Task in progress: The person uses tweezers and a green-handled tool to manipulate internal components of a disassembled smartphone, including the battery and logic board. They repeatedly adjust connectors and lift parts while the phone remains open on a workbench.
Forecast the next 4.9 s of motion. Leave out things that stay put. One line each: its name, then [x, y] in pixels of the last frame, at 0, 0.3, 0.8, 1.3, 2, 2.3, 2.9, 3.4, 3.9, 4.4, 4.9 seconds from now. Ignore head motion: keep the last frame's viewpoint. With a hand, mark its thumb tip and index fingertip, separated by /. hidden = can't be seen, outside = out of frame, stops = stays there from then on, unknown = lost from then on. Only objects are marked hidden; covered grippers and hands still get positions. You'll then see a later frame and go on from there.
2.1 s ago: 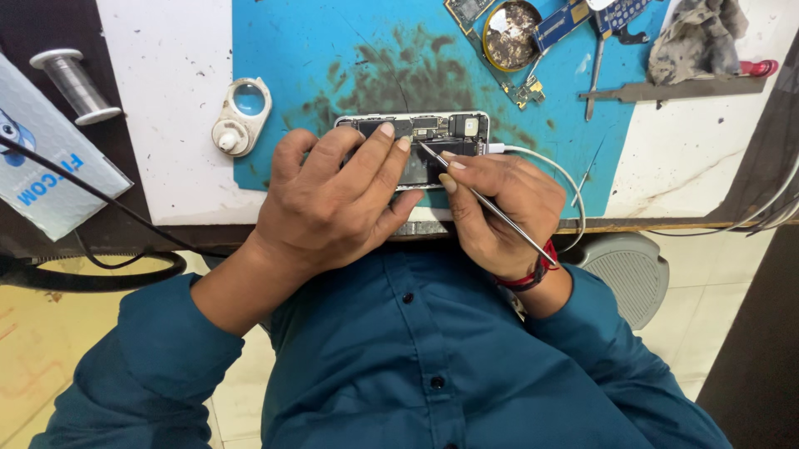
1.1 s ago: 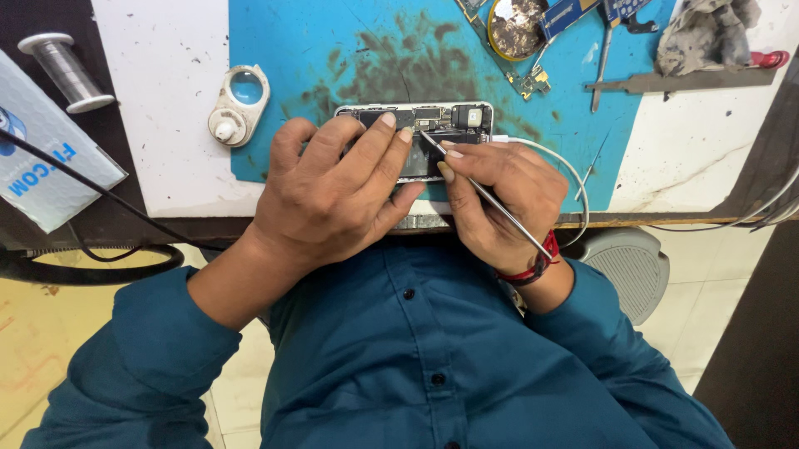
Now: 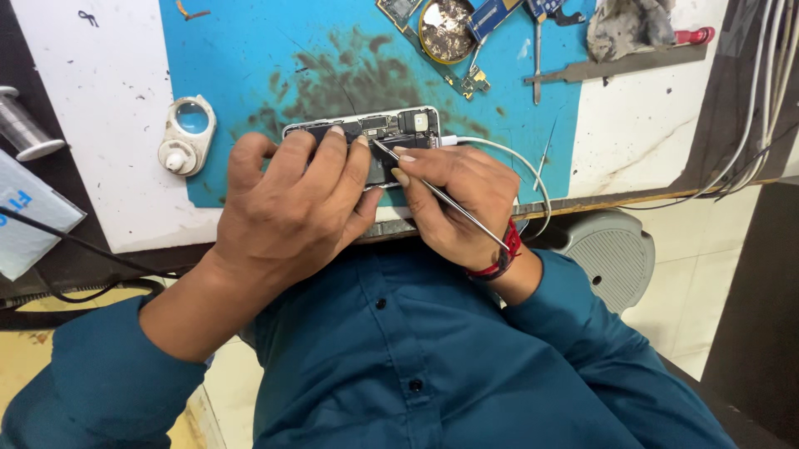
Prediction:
opened white smartphone: [362, 150] [363, 150] [364, 149] [365, 153] [365, 151] [363, 151] [363, 151] [363, 150] [360, 153] [362, 152] [355, 129]
metal tweezers: [441, 195] [442, 196] [444, 194] [448, 197] [443, 198] [441, 199] [450, 192] [467, 239] [496, 164] [487, 166] [458, 184]
white charging cable: [449, 141] [449, 141] [449, 141] [449, 141] [449, 141] [449, 141] [449, 141] [449, 141] [450, 152] [458, 161] [435, 201]
left hand: [370, 185]/[357, 141] [365, 186]/[352, 145] [373, 185]/[359, 139] [372, 186]/[358, 139] [378, 181]/[366, 138] [374, 182]/[361, 140] [369, 186]/[348, 126] [369, 188]/[345, 111] [362, 199]/[323, 171] [362, 201]/[328, 168] [346, 179]/[335, 142]
right hand: [401, 172]/[406, 159] [402, 170]/[407, 162] [405, 168]/[410, 156] [407, 170]/[412, 160] [409, 172]/[411, 165] [406, 170]/[407, 164] [407, 173]/[422, 150] [428, 202]/[416, 199] [474, 148]/[471, 147] [447, 163]/[457, 141] [410, 199]/[431, 159]

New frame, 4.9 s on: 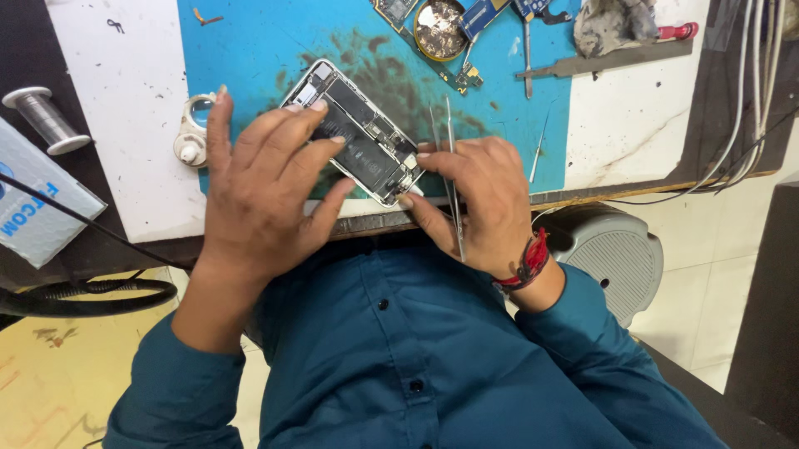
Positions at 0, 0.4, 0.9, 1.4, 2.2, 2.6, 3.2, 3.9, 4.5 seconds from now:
opened white smartphone: [353, 132] [354, 133] [356, 134] [357, 136] [358, 136] [365, 133] [316, 121] [308, 112] [308, 115]
metal tweezers: [453, 182] [464, 176] [465, 175] [457, 174] [439, 178] [449, 175] [481, 209] [464, 206] [463, 205]
white charging cable: [417, 191] [417, 191] [417, 191] [417, 191] [417, 191] [417, 191] [417, 188] [409, 175] [408, 175]
left hand: [347, 180]/[335, 144] [338, 173]/[325, 148] [340, 173]/[327, 152] [341, 174]/[328, 153] [342, 173]/[330, 154] [331, 178]/[311, 158] [379, 167]/[389, 158] [374, 156]/[383, 153] [373, 157]/[382, 152]
right hand: [408, 198]/[425, 158] [416, 186]/[441, 151] [419, 180]/[441, 148] [411, 180]/[433, 148] [381, 215]/[417, 148] [388, 204]/[430, 144] [423, 188]/[452, 167] [419, 184]/[436, 183] [420, 182]/[434, 183]

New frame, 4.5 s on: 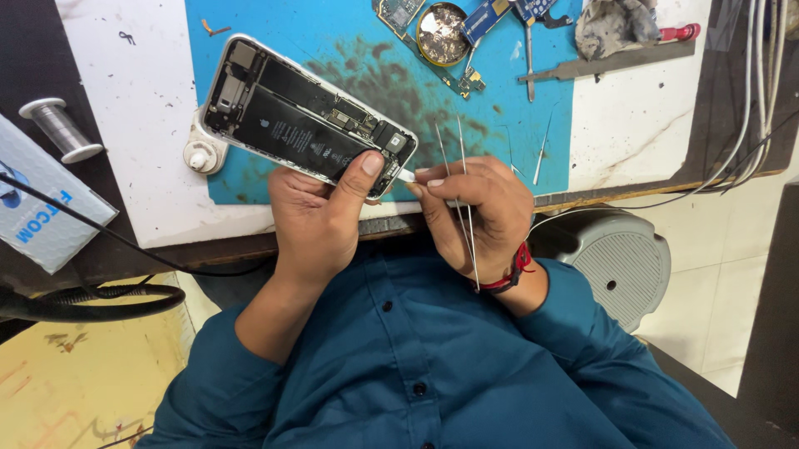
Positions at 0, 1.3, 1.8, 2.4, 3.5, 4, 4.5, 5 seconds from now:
opened white smartphone: [310, 118] [287, 117] [295, 124] [305, 126] [312, 129] [328, 133] [357, 128] [389, 144]
metal tweezers: [464, 206] [480, 214] [471, 196] [467, 199] [472, 198] [447, 181] [459, 173] [471, 157]
white charging cable: [408, 177] [435, 181] [414, 172] [404, 181] [409, 183] [456, 130] stops
left hand: [374, 159]/[383, 154] [349, 149]/[357, 145] [363, 157]/[360, 144] [372, 161]/[372, 148] [382, 170]/[382, 155] [395, 176]/[399, 160] [397, 184]/[404, 169] [395, 242]/[392, 209]
right hand: [421, 183]/[435, 184] [431, 183]/[453, 194] [425, 177]/[441, 173] [418, 188]/[432, 179] [414, 184]/[436, 178] [392, 212]/[425, 149] [405, 201]/[436, 133] [440, 188]/[446, 133]

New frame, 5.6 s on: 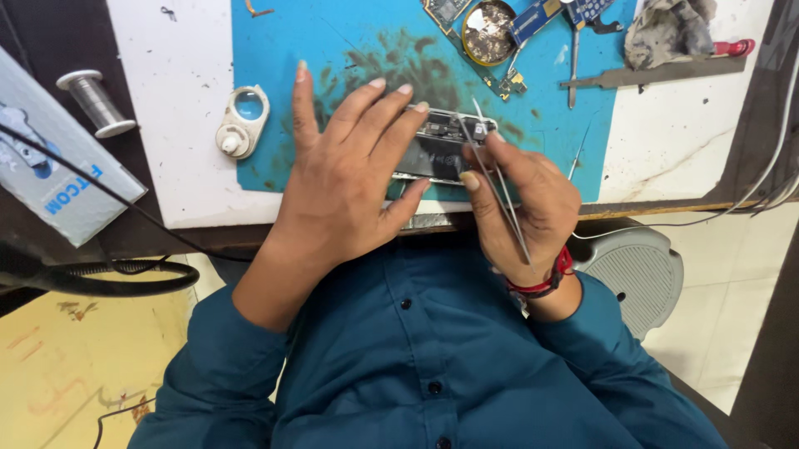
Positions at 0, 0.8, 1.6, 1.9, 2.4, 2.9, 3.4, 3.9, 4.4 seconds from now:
metal tweezers: [497, 185] [495, 198] [483, 193] [483, 192] [481, 191] [480, 190] [482, 191] [501, 190] [502, 192]
left hand: [426, 183]/[418, 111] [418, 184]/[402, 147] [421, 175]/[410, 136] [423, 173]/[410, 135] [422, 173]/[411, 133] stops
right hand: [469, 173]/[492, 135] [456, 169]/[475, 157] [443, 166]/[458, 155] [444, 166]/[457, 158] unknown

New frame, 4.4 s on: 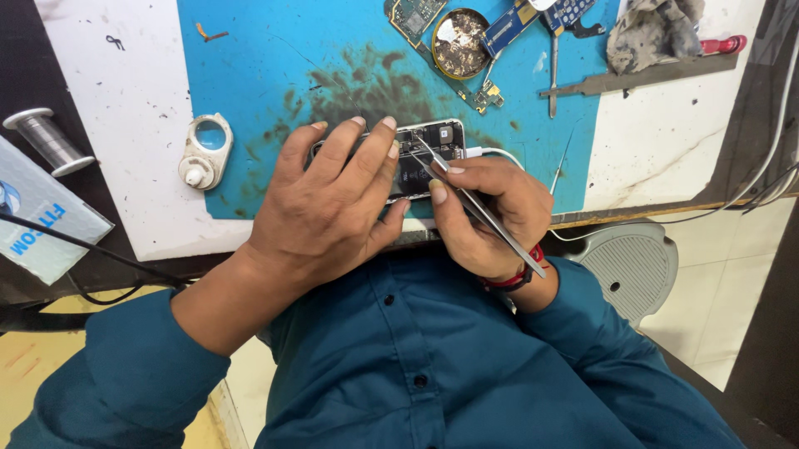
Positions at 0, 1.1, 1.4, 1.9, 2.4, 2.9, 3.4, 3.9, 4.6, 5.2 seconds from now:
left hand: [400, 201]/[388, 148] [404, 204]/[399, 148] [404, 203]/[392, 152] [392, 202]/[361, 157] [393, 203]/[361, 166] [392, 204]/[363, 164] [392, 204]/[363, 164] [393, 199]/[380, 153] [400, 202]/[388, 152] [398, 199]/[377, 164]
right hand: [442, 182]/[459, 171] [450, 184]/[469, 172] [450, 185]/[466, 174] [450, 182]/[468, 170] [427, 181]/[442, 175] [421, 182]/[433, 174] [421, 181]/[433, 173] [430, 179]/[446, 170] [437, 180]/[452, 170] [432, 179]/[445, 172]

